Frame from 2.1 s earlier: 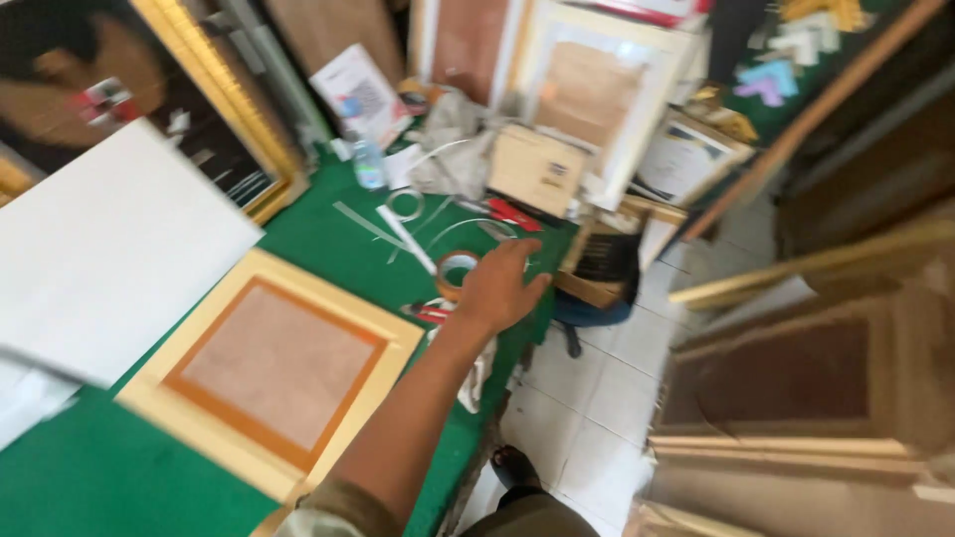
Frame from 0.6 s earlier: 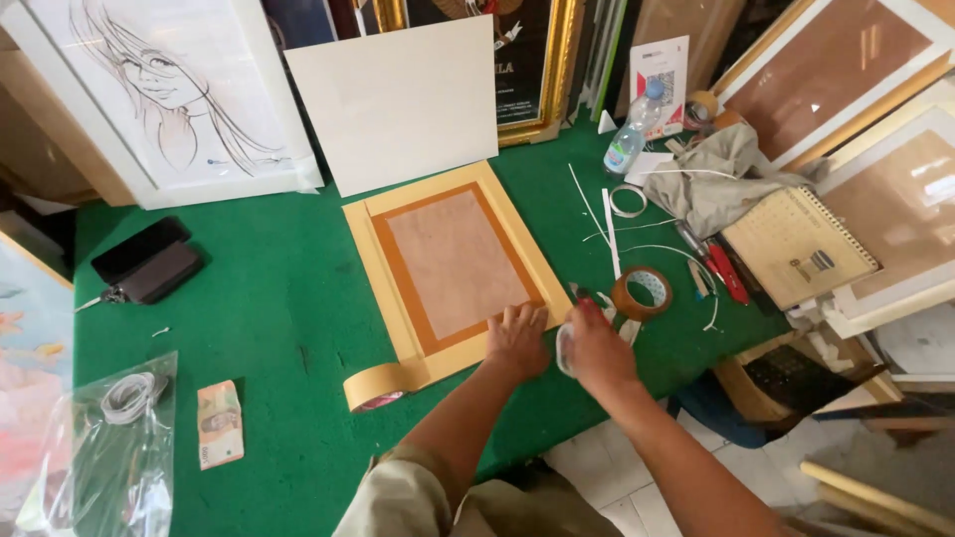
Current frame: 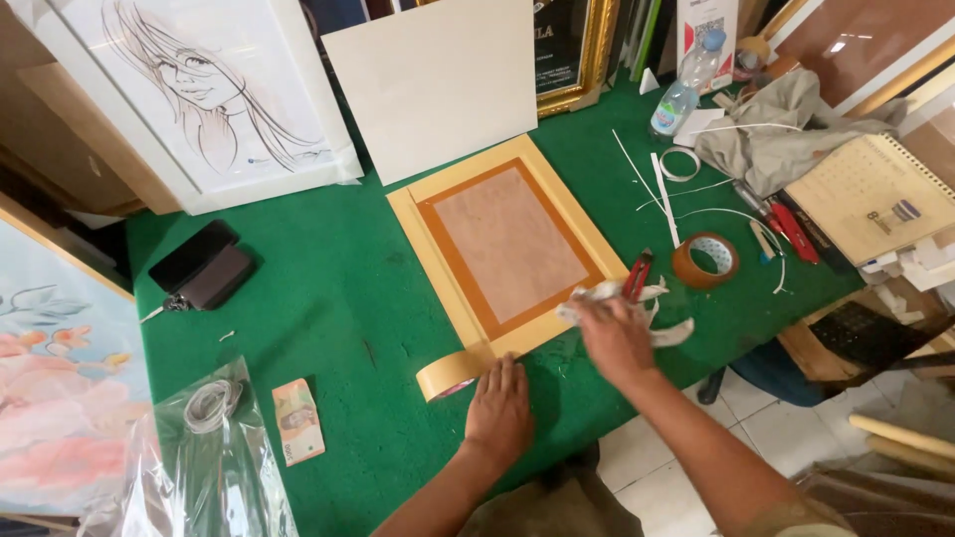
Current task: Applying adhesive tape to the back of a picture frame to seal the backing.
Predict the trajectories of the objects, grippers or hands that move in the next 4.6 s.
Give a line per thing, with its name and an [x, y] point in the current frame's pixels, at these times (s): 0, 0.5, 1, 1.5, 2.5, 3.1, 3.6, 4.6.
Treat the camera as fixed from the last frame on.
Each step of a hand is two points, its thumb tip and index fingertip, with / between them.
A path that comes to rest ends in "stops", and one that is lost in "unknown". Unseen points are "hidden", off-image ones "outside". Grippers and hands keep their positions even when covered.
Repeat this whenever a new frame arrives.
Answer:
small white rag: [627, 312] [621, 323] [572, 342] [613, 343] [625, 354] [628, 331] stops
red utility knife: [637, 276] [637, 276] [637, 276] [637, 276] [637, 276] [637, 276] [659, 280] [516, 355]
left hand: [524, 407]/[519, 364] [522, 431]/[510, 383] [515, 431]/[505, 389] [513, 428]/[508, 405] [546, 409]/[514, 362] [625, 373]/[600, 314] [497, 338]/[482, 327] [484, 353]/[479, 324]
right hand: [583, 322]/[565, 300] [582, 336]/[557, 306] [502, 364]/[487, 342] [570, 360]/[541, 331] [613, 309]/[592, 289] [662, 278]/[667, 280] [654, 269]/[674, 275] [512, 365]/[525, 365]

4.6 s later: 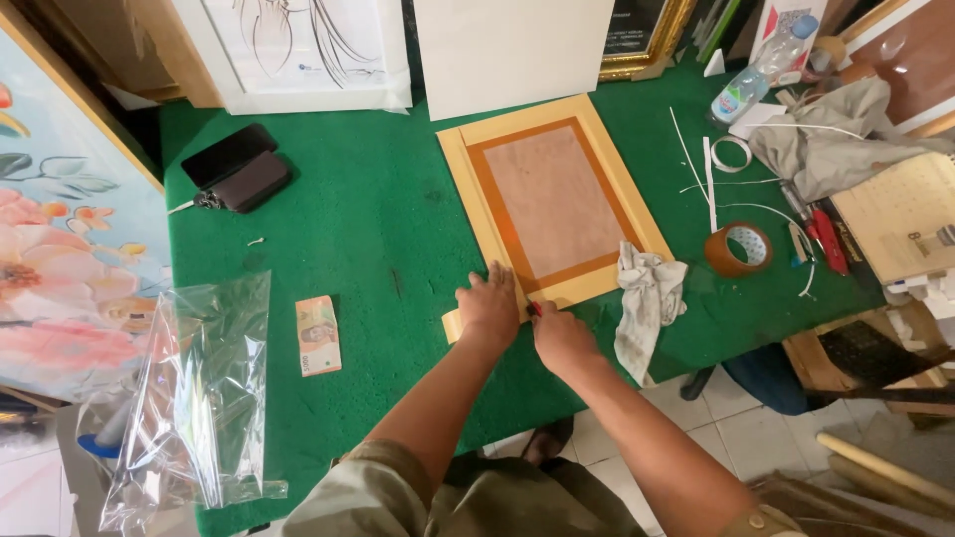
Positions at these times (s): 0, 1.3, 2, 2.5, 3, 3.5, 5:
black picture frame with cat print and taped backing: [551, 204] [551, 204] [551, 204] [551, 204] [551, 204] [548, 207] [612, 200]
tan paper tape roll: [464, 324] [458, 328] [458, 315] [608, 285] [787, 188] hidden hidden
small white rag: [646, 306] [646, 306] [646, 306] [652, 308] [781, 229] [808, 200] [808, 200]
red utility knife: [536, 310] [555, 321] [535, 289] [683, 277] [822, 195] [815, 213] [815, 213]
left hand: [508, 303]/[505, 275] [516, 315]/[507, 274] [468, 313]/[450, 293] [620, 278]/[594, 285] [772, 201]/[760, 190] [654, 196]/[645, 175] [495, 117]/[514, 156]
right hand: [533, 318]/[544, 321] [548, 334]/[561, 327] [524, 319]/[539, 305] [662, 293]/[682, 267] [812, 204]/[855, 180] [758, 180]/[767, 154] [746, 122]/[695, 154]

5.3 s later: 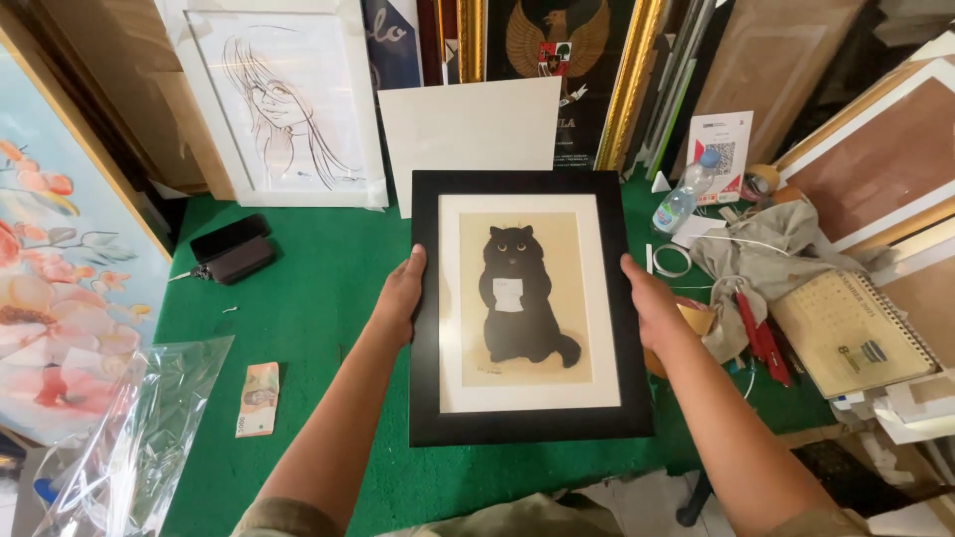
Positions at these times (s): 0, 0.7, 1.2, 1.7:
black picture frame with cat print and taped backing: [525, 303] [511, 265] [502, 184] [495, 117]
left hand: [422, 247]/[432, 262] [404, 232]/[396, 251] [393, 144]/[401, 159] [404, 78]/[400, 86]
right hand: [621, 249]/[619, 269] [613, 223]/[620, 228] [600, 142]/[610, 156] [578, 77]/[581, 90]

